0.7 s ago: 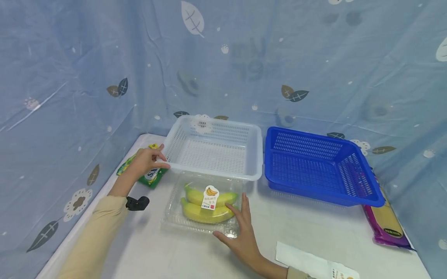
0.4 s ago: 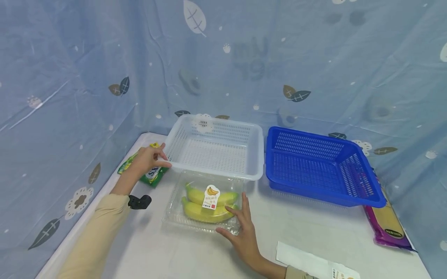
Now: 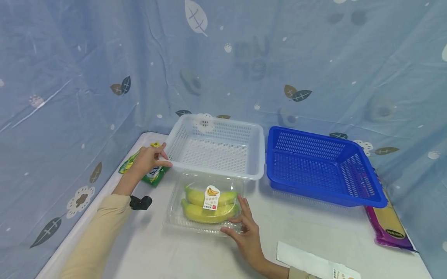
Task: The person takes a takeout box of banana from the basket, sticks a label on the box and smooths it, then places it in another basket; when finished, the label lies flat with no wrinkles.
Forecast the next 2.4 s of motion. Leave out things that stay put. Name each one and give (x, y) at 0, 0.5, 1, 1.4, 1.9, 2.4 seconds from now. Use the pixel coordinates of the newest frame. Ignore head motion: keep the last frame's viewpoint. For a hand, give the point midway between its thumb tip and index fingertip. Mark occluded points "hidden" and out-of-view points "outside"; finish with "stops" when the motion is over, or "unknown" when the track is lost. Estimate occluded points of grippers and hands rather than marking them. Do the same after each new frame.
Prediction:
clear plastic takeout box of bananas: (208, 205) (211, 206) (213, 208) (211, 207) (210, 203) (211, 190)
right hand: (226, 228) (229, 229) (231, 231) (233, 232) (233, 227) (235, 211)

